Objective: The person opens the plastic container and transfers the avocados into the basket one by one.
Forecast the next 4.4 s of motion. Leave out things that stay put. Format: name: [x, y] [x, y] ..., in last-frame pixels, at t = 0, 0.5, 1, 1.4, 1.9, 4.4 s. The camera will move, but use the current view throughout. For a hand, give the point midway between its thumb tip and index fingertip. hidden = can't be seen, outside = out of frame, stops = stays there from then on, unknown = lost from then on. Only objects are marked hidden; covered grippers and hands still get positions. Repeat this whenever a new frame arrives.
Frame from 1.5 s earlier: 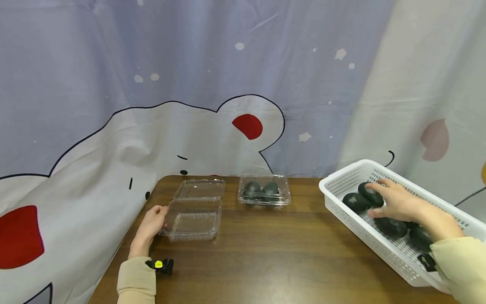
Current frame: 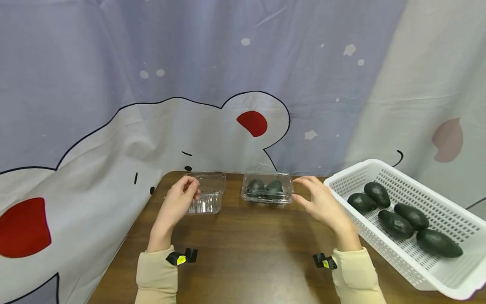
left hand: [200, 183] [241, 189] [247, 187] [242, 186] [242, 192] unknown
right hand: [291, 188] [271, 189] [260, 187] [248, 193] [245, 199] [243, 198]

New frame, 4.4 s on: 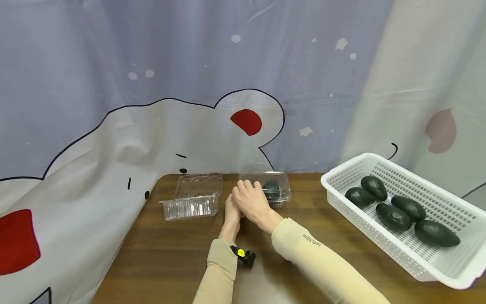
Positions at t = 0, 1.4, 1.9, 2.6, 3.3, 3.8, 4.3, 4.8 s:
right hand: [241, 198] [280, 169] [281, 154] [277, 146] [260, 171] [255, 193] stops

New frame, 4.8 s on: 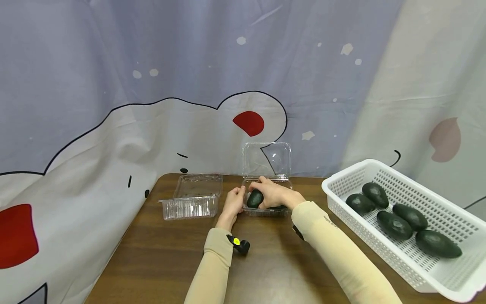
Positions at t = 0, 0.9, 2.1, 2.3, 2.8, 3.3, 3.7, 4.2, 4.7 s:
dark green avocado: [255, 198] [288, 178] [366, 198] [368, 204] [368, 212] [368, 214] [370, 216] [371, 217] [376, 223]
right hand: [254, 198] [286, 178] [360, 198] [363, 204] [362, 215] [360, 217] [363, 218] [361, 217] [356, 197]

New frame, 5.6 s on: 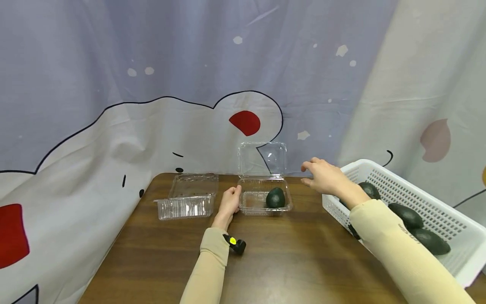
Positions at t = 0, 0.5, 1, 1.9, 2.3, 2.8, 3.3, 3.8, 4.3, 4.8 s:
dark green avocado: [276, 198] [276, 198] [271, 197] [262, 196] [263, 195] [275, 189] [307, 186] [360, 185] [391, 207] [387, 230]
right hand: [301, 176] [272, 190] [263, 195] [254, 197] [256, 195] [267, 191] [301, 189] [350, 189] [379, 211] [381, 236]

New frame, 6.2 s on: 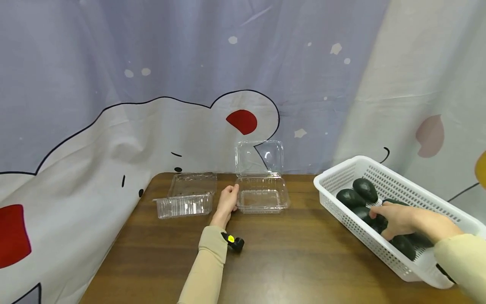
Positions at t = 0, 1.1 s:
left hand: [237, 188] [236, 174]
right hand: [374, 226] [308, 183]

